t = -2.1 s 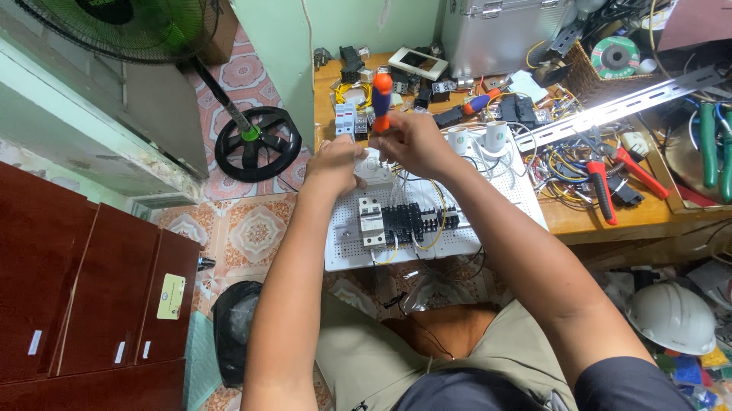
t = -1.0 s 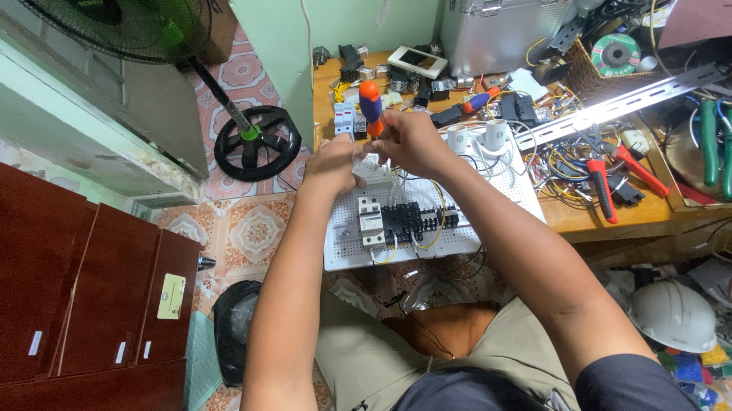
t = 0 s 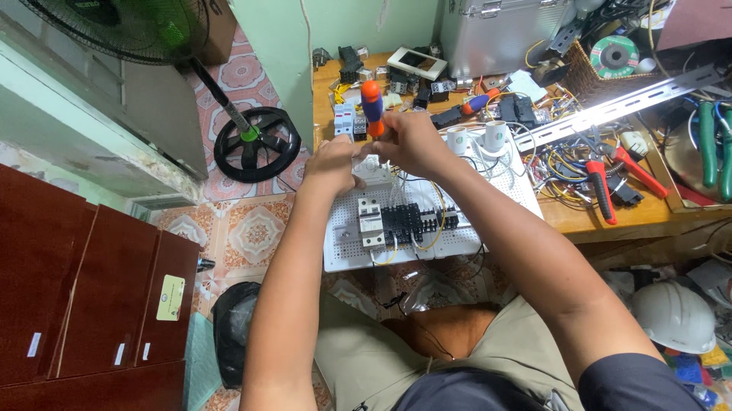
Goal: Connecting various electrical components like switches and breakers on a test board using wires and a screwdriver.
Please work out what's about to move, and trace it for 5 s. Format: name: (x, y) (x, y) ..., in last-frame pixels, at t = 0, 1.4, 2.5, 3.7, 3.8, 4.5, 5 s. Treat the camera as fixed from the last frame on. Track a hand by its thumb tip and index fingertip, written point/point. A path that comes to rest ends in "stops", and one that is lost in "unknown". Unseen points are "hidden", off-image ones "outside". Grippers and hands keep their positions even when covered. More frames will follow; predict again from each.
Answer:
left hand: (366, 186)/(356, 159) (358, 186)/(356, 161) (358, 185)/(355, 160) (359, 184)/(356, 157) (359, 183)/(357, 155) (381, 156)/(379, 156) (382, 158)/(383, 158)
right hand: (374, 146)/(373, 140) (372, 141)/(370, 136) (365, 143)/(372, 140) (374, 138)/(371, 137) (374, 138)/(371, 140) (370, 138)/(374, 125) (368, 108)/(364, 86)

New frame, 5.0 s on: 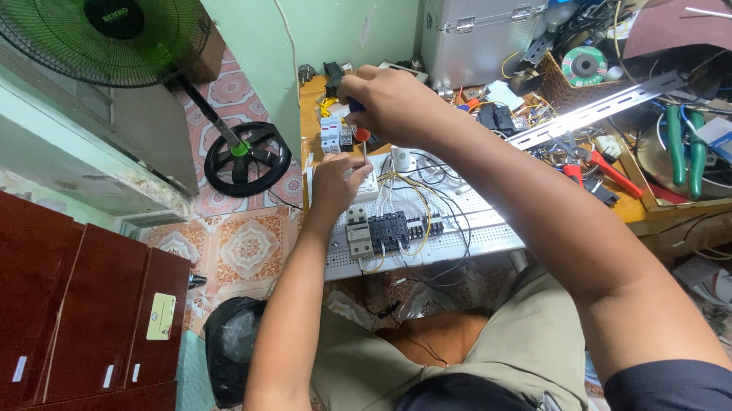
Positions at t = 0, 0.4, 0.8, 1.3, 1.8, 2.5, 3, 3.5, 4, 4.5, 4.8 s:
orange and blue screwdriver: (361, 131) (358, 135) (337, 116) (317, 130) (317, 132) (311, 145) (360, 123) (454, 333) (417, 342) (418, 356) (418, 357)
left hand: (369, 168)/(369, 168) (365, 170)/(362, 163) (343, 184)/(327, 173) (344, 187)/(323, 177) (345, 186)/(323, 176) (346, 185)/(325, 180) (344, 184)/(323, 172) (359, 197)/(333, 165) (361, 196)/(335, 166) (362, 197)/(335, 166) (346, 157)/(315, 132)
right hand: (352, 120)/(348, 100) (343, 116)/(353, 100) (328, 119)/(332, 97) (312, 138)/(313, 118) (313, 138)/(313, 119) (307, 149)/(309, 117) (357, 127)/(394, 100) (469, 331)/(452, 324) (427, 337)/(420, 337) (428, 355)/(420, 349) (430, 355)/(419, 349)

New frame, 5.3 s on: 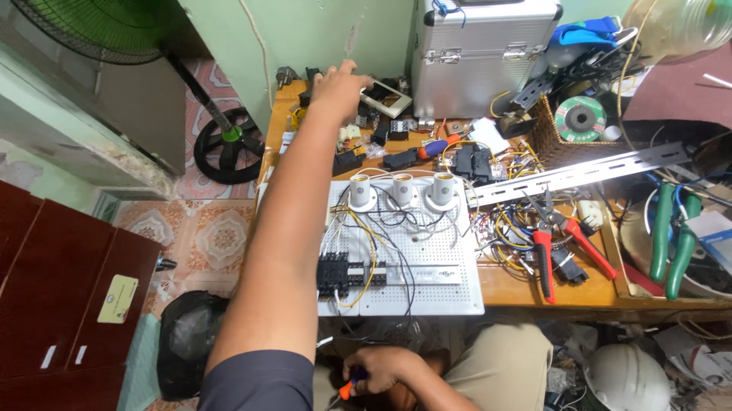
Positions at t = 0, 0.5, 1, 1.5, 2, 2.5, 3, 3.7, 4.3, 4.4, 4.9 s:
cream switch cover plate: (384, 97) (377, 93) (316, 100) (287, 205) (296, 209) (301, 209) (308, 207) (309, 206) (302, 205) (299, 206) (294, 205)
left hand: (336, 109)/(371, 86) (351, 106)/(363, 102) (313, 136)/(302, 134) (274, 232)/(292, 181) (283, 232)/(303, 186) (308, 243)/(314, 185) (310, 237)/(321, 186) (309, 238)/(316, 194) (306, 237)/(319, 183) (293, 235)/(305, 185) (262, 230)/(276, 192)

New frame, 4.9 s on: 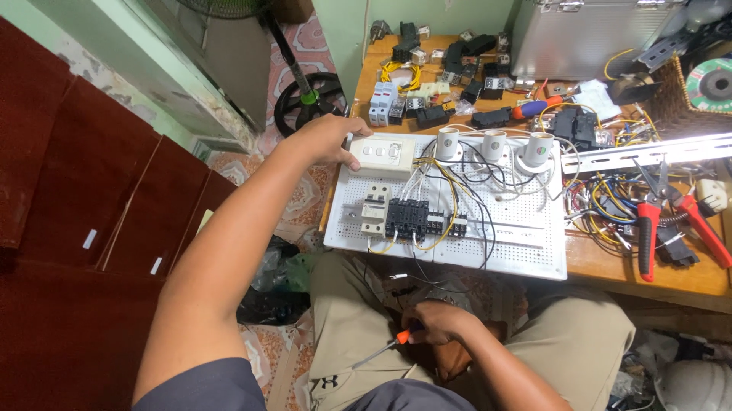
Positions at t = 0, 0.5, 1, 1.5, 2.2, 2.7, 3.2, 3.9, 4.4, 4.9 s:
left hand: (352, 170)/(368, 137) (358, 169)/(359, 135) (359, 165)/(362, 136) (364, 140)/(361, 142) (363, 142)/(359, 141) (365, 142)/(366, 138) (364, 176)/(369, 130) (365, 174)/(370, 135) (400, 179)/(399, 135) (388, 180)/(386, 132)

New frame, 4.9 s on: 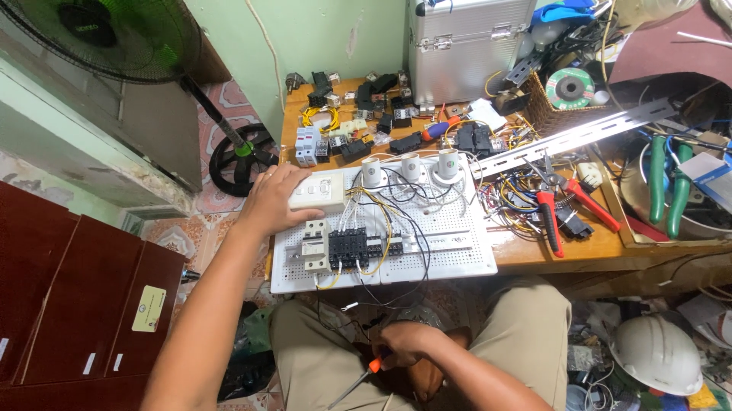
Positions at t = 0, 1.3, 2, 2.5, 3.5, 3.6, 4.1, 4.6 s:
orange and blue screwdriver: (374, 366) (376, 366) (375, 366) (379, 368) (387, 375) (386, 375) (385, 379) (382, 386)
left hand: (321, 215)/(312, 171) (325, 214)/(303, 177) (283, 188)/(278, 161) (330, 252)/(308, 223) (325, 246)/(307, 225) stops
right hand: (386, 368)/(378, 358) (387, 369)/(379, 358) (387, 369)/(381, 356) (392, 371)/(385, 356) (401, 384)/(385, 363) (400, 385)/(384, 363) (400, 386)/(381, 364) (396, 391)/(389, 369)

